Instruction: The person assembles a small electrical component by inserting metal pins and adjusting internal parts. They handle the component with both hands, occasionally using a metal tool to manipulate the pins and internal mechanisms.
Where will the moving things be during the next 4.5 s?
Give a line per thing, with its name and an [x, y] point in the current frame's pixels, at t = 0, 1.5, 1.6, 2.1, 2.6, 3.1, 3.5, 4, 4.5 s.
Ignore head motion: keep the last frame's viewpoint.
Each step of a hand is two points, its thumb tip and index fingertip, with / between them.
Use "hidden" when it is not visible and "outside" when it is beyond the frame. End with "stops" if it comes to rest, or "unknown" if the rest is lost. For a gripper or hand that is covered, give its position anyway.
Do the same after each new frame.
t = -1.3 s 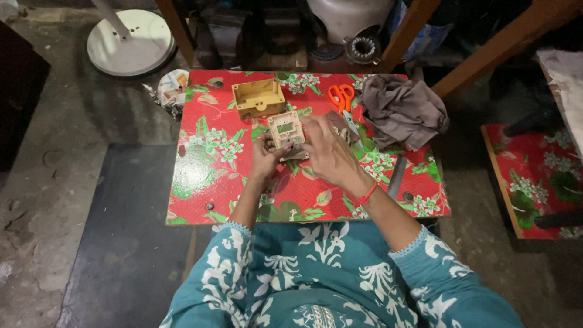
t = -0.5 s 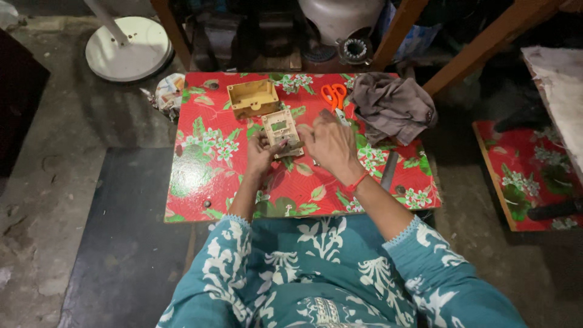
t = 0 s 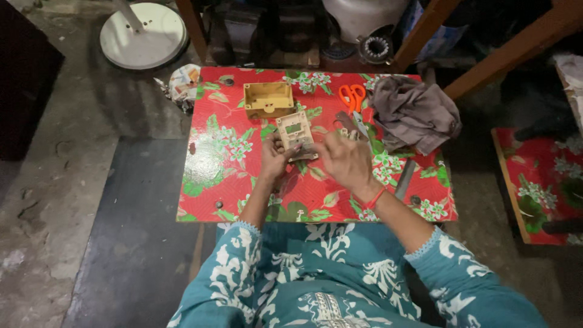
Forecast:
long metal tweezers: [312, 153] [327, 149] [328, 148] [325, 150] [323, 150] [320, 149] [318, 151] [315, 153] [331, 168]
right hand: [313, 146]/[326, 145] [325, 149]/[327, 144] [328, 147]/[329, 142] [325, 149]/[328, 145] [323, 150]/[326, 146] [323, 154]/[326, 145] [313, 151]/[323, 146] [316, 154]/[328, 149] [341, 165]/[346, 163]

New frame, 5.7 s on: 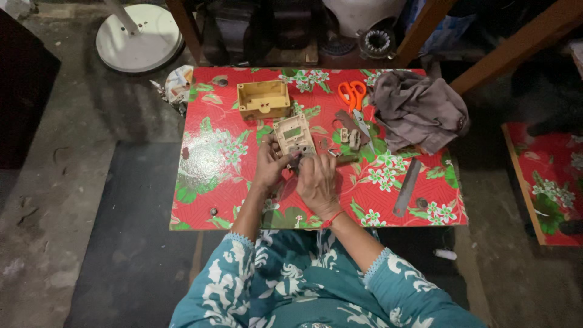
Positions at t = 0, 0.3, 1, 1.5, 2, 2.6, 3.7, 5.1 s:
right hand: [301, 167]/[302, 163] [302, 164]/[303, 161] [299, 165]/[303, 162] [301, 164]/[304, 161] [301, 163]/[304, 161] [300, 163]/[305, 160] [304, 170]/[303, 143] [309, 165]/[305, 143]

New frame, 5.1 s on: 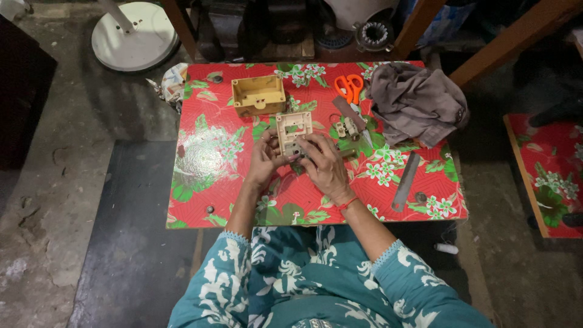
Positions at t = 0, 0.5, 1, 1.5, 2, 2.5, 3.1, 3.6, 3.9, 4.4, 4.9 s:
cream plastic socket faceplate: [295, 136] [294, 136] [294, 136] [290, 136] [279, 129] [281, 130] [280, 130] [282, 129] [283, 131] [275, 129] [274, 131]
long metal tweezers: [344, 154] [344, 154] [344, 154] [344, 154] [331, 169] [347, 143] [348, 142] [347, 141] [347, 139] [342, 134] [335, 136]
left hand: [293, 158]/[284, 131] [293, 154]/[285, 133] [292, 155]/[285, 132] [290, 152]/[281, 134] [282, 144]/[269, 129] [283, 146]/[271, 128] [282, 146]/[271, 126] [285, 146]/[272, 129] [285, 148]/[273, 130] [277, 144]/[266, 129] [274, 144]/[264, 130]
right hand: [303, 161]/[299, 139] [303, 162]/[298, 138] [304, 160]/[298, 138] [299, 162]/[304, 136] [339, 166]/[336, 156] [357, 149]/[359, 142] [344, 149]/[336, 142] [342, 152]/[338, 141] [342, 153]/[337, 139] stops

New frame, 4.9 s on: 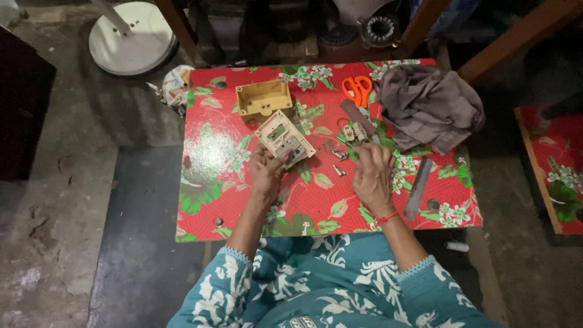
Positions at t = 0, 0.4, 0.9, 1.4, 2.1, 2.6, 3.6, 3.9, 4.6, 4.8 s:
cream plastic socket faceplate: [284, 140] [285, 137] [285, 135] [284, 137] [298, 146] stops
long metal tweezers: [353, 150] [353, 150] [359, 149] [359, 152] [342, 150] [367, 163] [367, 163] [367, 163] [355, 160] [358, 163]
left hand: [285, 154]/[274, 140] [289, 151]/[277, 137] [289, 150]/[275, 135] [288, 153]/[273, 137] [300, 165]/[289, 142] stops
right hand: [359, 165]/[355, 148] [355, 165]/[352, 147] [359, 168]/[345, 156] [352, 167]/[344, 152] [342, 160]/[342, 156] [335, 153]/[331, 143] [303, 156]/[298, 150] [310, 168]/[297, 153] [366, 161]/[369, 150] [367, 172]/[371, 162]

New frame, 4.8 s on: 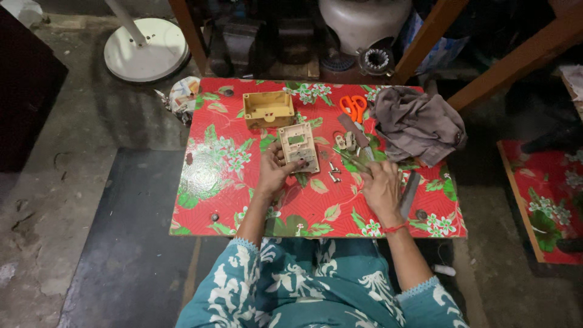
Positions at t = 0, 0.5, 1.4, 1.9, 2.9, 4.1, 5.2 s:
long metal tweezers: [355, 163] [326, 158] [322, 158] [320, 158] [311, 157] [306, 151] [361, 165]
right hand: [363, 173]/[368, 164] [343, 167]/[331, 156] [337, 169]/[328, 157] [334, 167]/[328, 156] [321, 161]/[315, 153] [307, 141]/[316, 136] [365, 166]/[376, 163]

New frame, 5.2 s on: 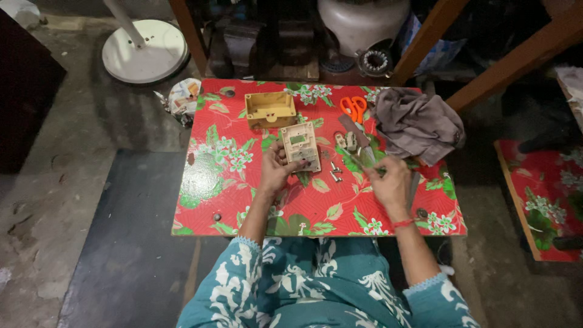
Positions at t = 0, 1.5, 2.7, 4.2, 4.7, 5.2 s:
cream plastic socket faceplate: [301, 148] [286, 134] [291, 137] [281, 134] [287, 135] [289, 138]
long metal tweezers: [361, 165] hidden hidden [376, 176] [352, 159] [353, 162]
left hand: [302, 162]/[293, 143] [286, 148]/[274, 136] [293, 150]/[281, 136] [280, 145]/[272, 131] [286, 147]/[277, 136] [293, 149]/[280, 136]
right hand: [365, 166]/[375, 163] [348, 161]/[349, 159] [346, 164]/[343, 147] [324, 176]/[325, 164] [351, 159]/[347, 153] [351, 166]/[355, 155]

